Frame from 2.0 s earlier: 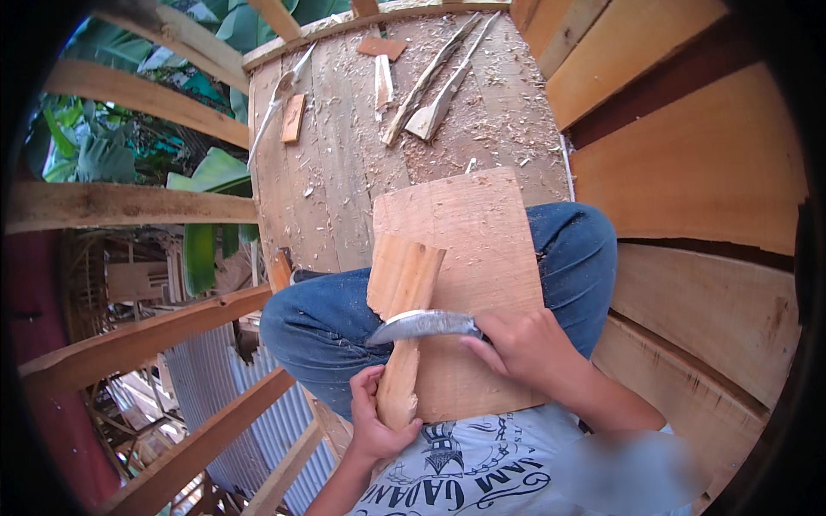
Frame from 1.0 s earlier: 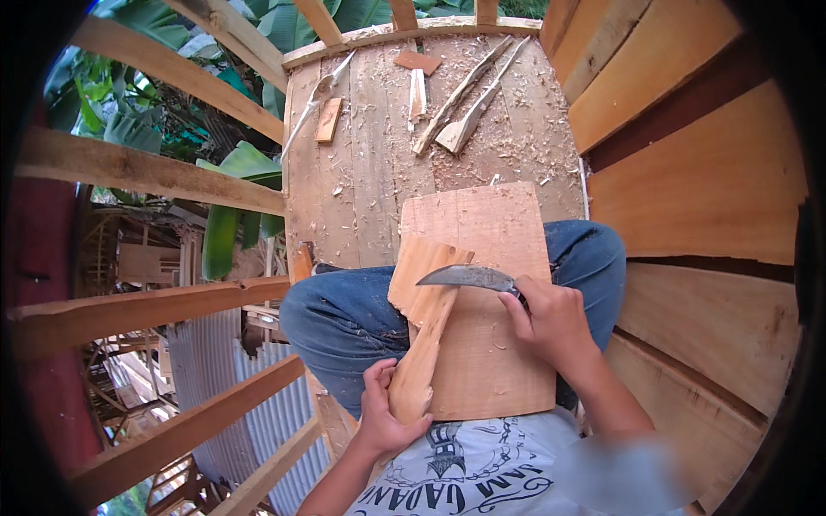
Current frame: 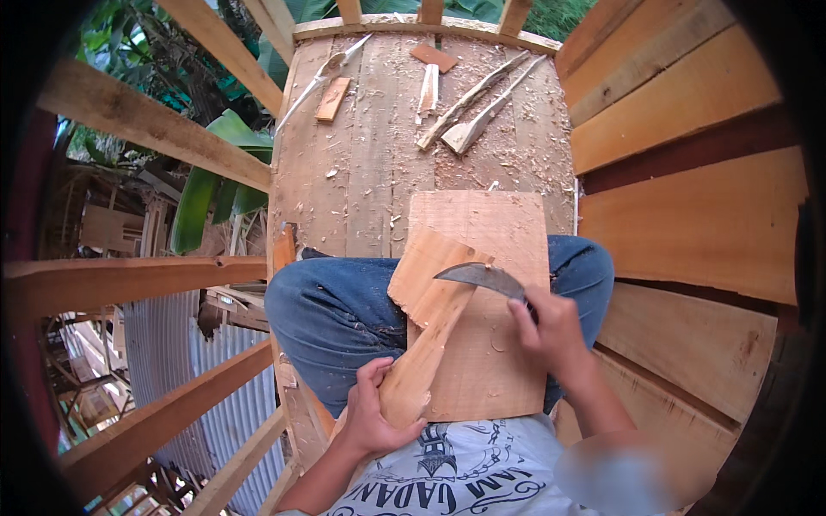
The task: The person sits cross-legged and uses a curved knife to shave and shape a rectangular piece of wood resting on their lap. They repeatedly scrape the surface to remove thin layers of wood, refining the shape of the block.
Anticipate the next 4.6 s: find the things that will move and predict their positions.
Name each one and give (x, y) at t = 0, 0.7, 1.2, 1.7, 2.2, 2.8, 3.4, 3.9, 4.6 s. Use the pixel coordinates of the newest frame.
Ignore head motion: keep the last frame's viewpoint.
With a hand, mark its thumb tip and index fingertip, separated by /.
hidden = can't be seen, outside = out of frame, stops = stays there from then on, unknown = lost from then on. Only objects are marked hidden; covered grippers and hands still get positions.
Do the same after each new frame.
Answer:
curved knife: (501, 283) (505, 282) (482, 310) (499, 312) (488, 316) (493, 329) (488, 320) (485, 350) (586, 259)
paddle-shaped wood piece: (427, 346) (427, 352) (428, 355) (427, 357) (426, 358) (430, 367) (432, 368) (425, 374) (414, 369)
right hand: (510, 306)/(526, 310) (507, 313)/(521, 313) (498, 327)/(509, 329) (516, 324)/(525, 328) (501, 340)/(512, 336) (506, 346)/(523, 349) (502, 332)/(519, 338) (519, 328)/(529, 333) (574, 275)/(577, 290)

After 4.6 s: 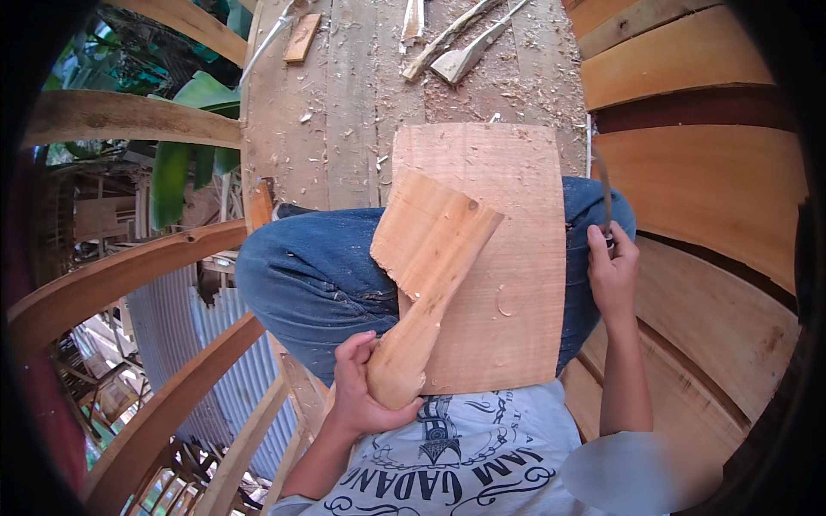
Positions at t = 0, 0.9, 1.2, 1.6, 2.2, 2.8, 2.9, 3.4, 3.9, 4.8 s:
curved knife: (607, 210) (606, 202) (611, 196) (624, 197) (557, 235) (539, 274) (582, 232) (579, 250) (550, 274) (537, 254)
paddle-shaped wood piece: (413, 335) (364, 332) (352, 352) (438, 322) (462, 303) (456, 318) (457, 315) (462, 327) (456, 328) (412, 321)
left hand: (422, 400)/(372, 332) (371, 404)/(364, 314) (357, 434)/(366, 309) (423, 360)/(476, 293) (467, 344)/(481, 292) (438, 371)/(432, 316) (434, 368)/(423, 324) (434, 380)/(426, 355) (428, 387)/(419, 368) (385, 362)/(375, 356)
right hand: (593, 227)/(596, 244) (589, 224)/(597, 225) (594, 226)/(596, 226) (615, 225)/(597, 207) (569, 279)/(568, 236) (570, 310)/(565, 282) (578, 300)/(577, 270) (586, 301)/(582, 266) (581, 315)/(574, 280) (558, 301)/(549, 276)

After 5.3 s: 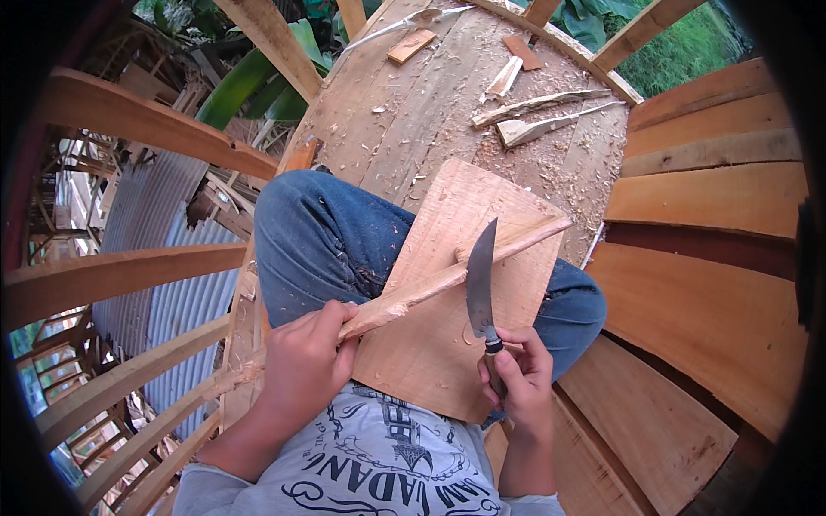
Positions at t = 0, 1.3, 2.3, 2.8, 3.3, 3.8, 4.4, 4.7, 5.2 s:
curved knife: (483, 313) (487, 319) (472, 305) (592, 300) (469, 304) (592, 295) (474, 304) (510, 305) (476, 302)
right hand: (500, 354)/(493, 331) (505, 341)/(469, 351) (492, 334)/(464, 350) (574, 320)/(535, 327) (475, 335)/(461, 346) (592, 311)/(548, 323) (482, 330)/(474, 348) (524, 319)/(487, 353) (478, 334)/(472, 345)

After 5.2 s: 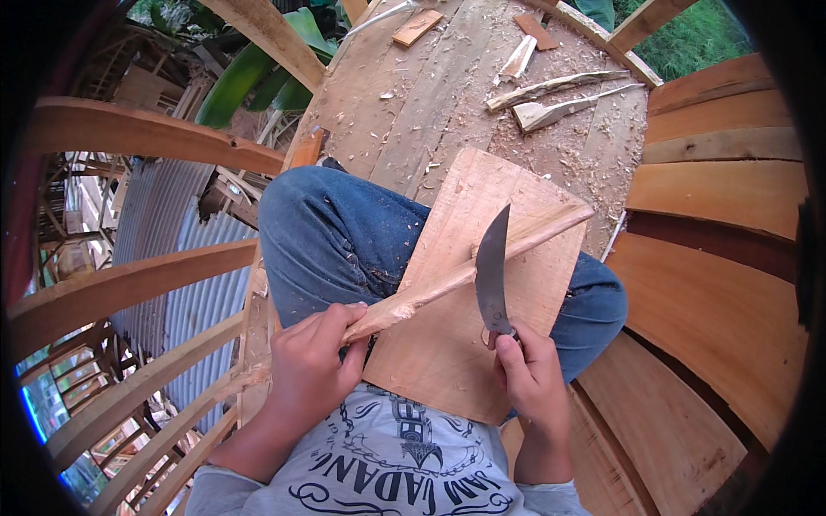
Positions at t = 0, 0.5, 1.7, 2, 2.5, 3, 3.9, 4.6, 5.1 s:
curved knife: (493, 303) (516, 316) (565, 343) (581, 282) (574, 289) (488, 306) (545, 302) (550, 309) (475, 313)
right hand: (496, 337)/(489, 347) (524, 333)/(505, 376) (559, 389)/(528, 382) (568, 329)/(558, 301) (535, 343)/(531, 310) (509, 344)/(498, 325) (522, 350)/(524, 321) (529, 356)/(516, 321) (490, 357)/(498, 332)

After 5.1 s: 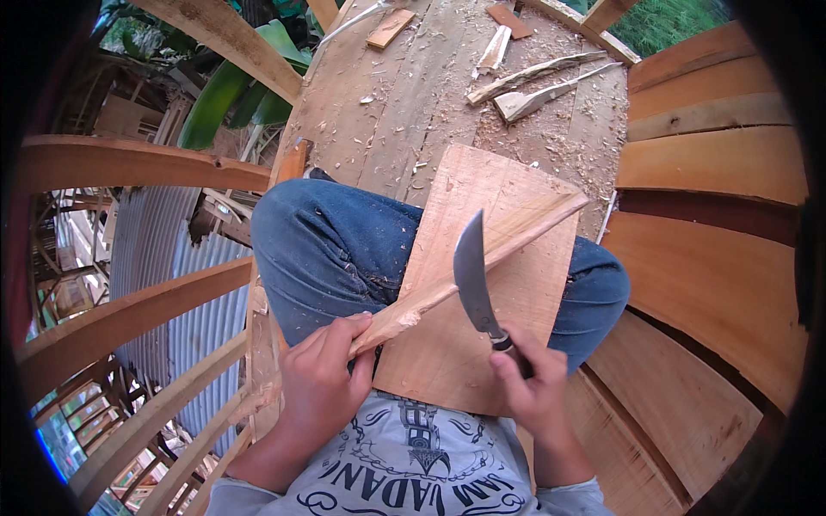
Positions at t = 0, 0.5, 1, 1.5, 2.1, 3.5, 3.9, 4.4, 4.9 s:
curved knife: (480, 310) (486, 302) (471, 312) (546, 296) (483, 306) (573, 296) (497, 304) (558, 291) (500, 299)
right hand: (499, 352)/(505, 326) (506, 346)/(509, 314) (479, 358)/(481, 330) (509, 351)/(516, 318) (490, 363)/(487, 329) (538, 346)/(532, 319) (524, 345)/(521, 317) (527, 342)/(525, 312) (520, 350)/(523, 315)

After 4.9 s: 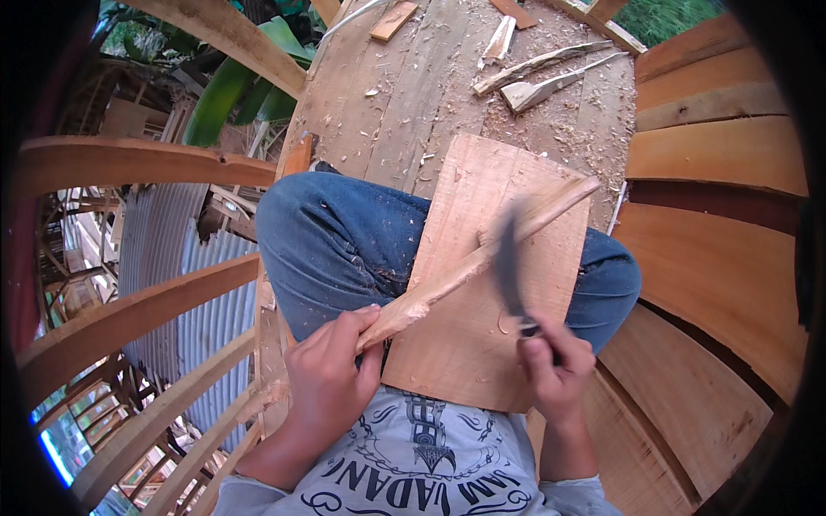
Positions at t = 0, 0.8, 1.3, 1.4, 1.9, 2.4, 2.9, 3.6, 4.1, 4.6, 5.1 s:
curved knife: (511, 292) (486, 308) (514, 303) (496, 305) (488, 308) (488, 312) (499, 303) (494, 302) (595, 281) (533, 308) (523, 295)
right hand: (531, 343)/(534, 308) (521, 348)/(522, 319) (520, 350)/(527, 312) (523, 354)/(529, 317) (507, 354)/(512, 321) (502, 353)/(504, 322) (510, 346)/(496, 318) (508, 344)/(494, 319) (577, 324)/(545, 306) (550, 336)/(508, 329) (522, 334)/(512, 308)

